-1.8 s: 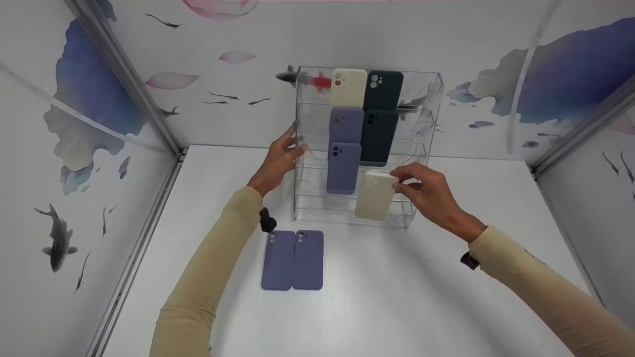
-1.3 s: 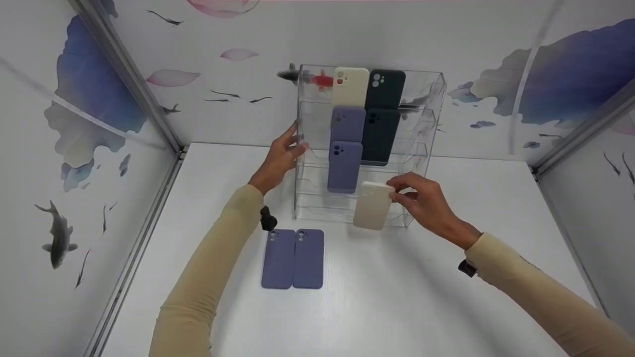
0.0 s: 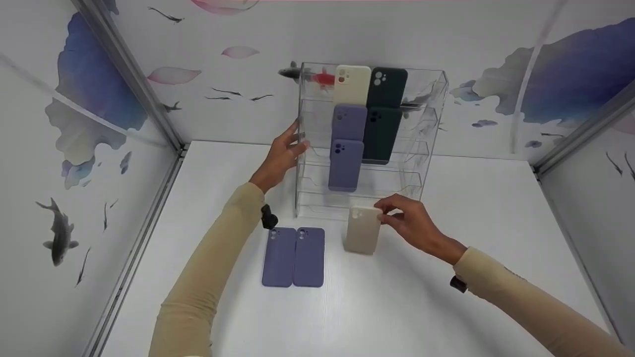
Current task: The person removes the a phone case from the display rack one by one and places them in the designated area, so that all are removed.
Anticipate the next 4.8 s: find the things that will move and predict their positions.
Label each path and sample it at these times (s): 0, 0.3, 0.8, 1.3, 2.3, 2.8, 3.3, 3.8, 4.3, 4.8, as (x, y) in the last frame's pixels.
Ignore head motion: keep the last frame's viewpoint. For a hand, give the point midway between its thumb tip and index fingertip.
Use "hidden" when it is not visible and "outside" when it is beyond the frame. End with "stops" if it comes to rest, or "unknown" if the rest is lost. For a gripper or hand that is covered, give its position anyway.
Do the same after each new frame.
cream phone case: (363, 230) (361, 233) (354, 239) (350, 246) (346, 255) (342, 255) stops
right hand: (380, 215) (377, 218) (371, 223) (367, 227) (361, 231) (357, 232) (355, 233) stops

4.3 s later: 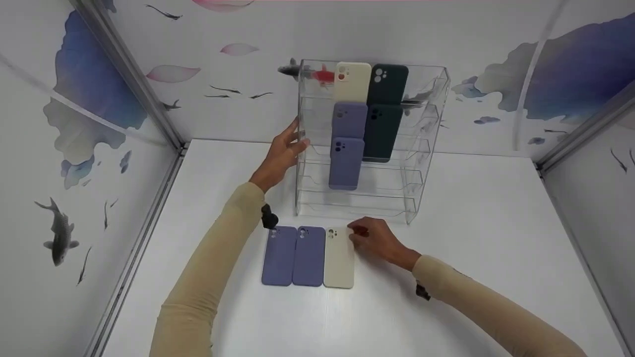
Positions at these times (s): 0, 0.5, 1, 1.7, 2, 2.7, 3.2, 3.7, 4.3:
right hand: (353, 233) (353, 233) (355, 232) (368, 212) (374, 203) (385, 185) (387, 167) (381, 157) (370, 153)

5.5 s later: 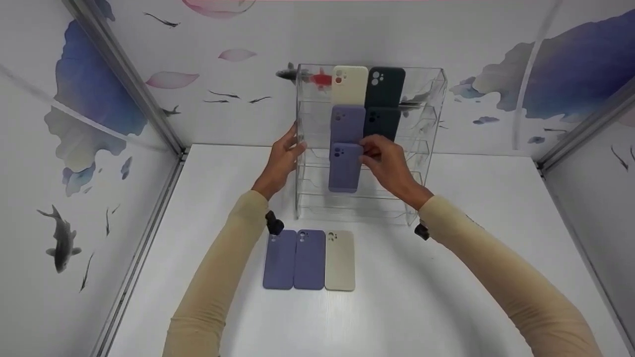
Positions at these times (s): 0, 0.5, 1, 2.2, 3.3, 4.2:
purple phone case: (345, 168) (352, 163) (365, 167) (383, 190) (387, 215) (383, 230)
right hand: (363, 153) (371, 152) (386, 156) (405, 180) (406, 205) (404, 217)

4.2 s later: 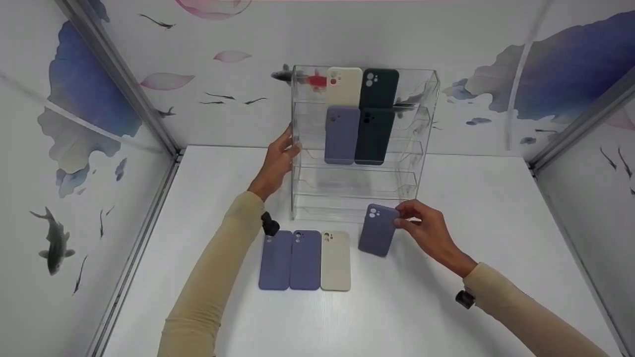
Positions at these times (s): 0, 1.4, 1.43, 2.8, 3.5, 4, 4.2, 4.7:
purple phone case: (378, 230) (371, 253) (371, 253) (366, 261) (365, 261) (364, 262) (363, 263) (359, 264)
right hand: (399, 217) (387, 230) (387, 231) (380, 237) (379, 238) (379, 238) (376, 240) (373, 240)

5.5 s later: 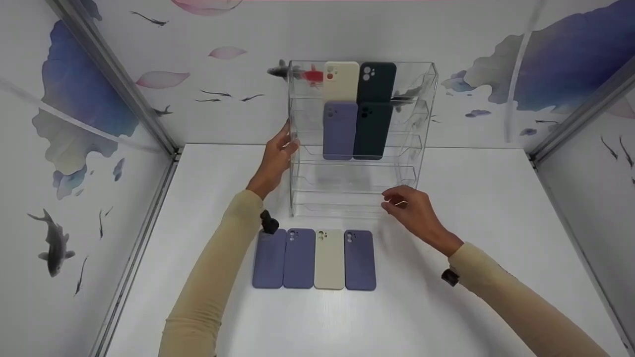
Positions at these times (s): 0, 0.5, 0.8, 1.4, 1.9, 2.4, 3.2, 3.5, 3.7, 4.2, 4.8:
right hand: (386, 202) (394, 182) (396, 171) (399, 149) (400, 138) (397, 129) (395, 120) (395, 119) (395, 119) (394, 120) (399, 123)

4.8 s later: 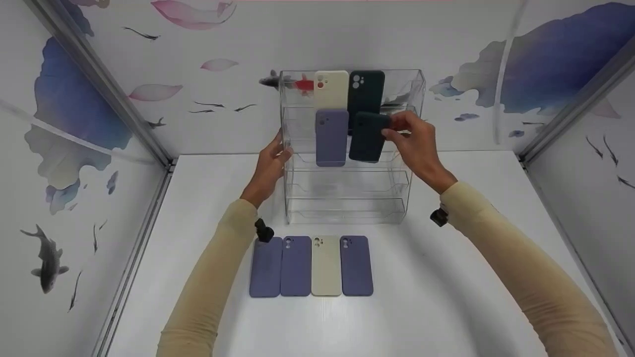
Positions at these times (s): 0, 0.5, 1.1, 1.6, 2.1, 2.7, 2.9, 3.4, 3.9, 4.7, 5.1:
dark green phone case: (369, 137) (378, 138) (381, 148) (380, 162) (382, 174) (385, 187) (386, 191) (388, 204) (390, 217) (393, 235) (393, 241)
right hand: (389, 129) (400, 130) (402, 141) (400, 154) (403, 167) (404, 180) (405, 184) (407, 197) (409, 209) (412, 224) (411, 227)

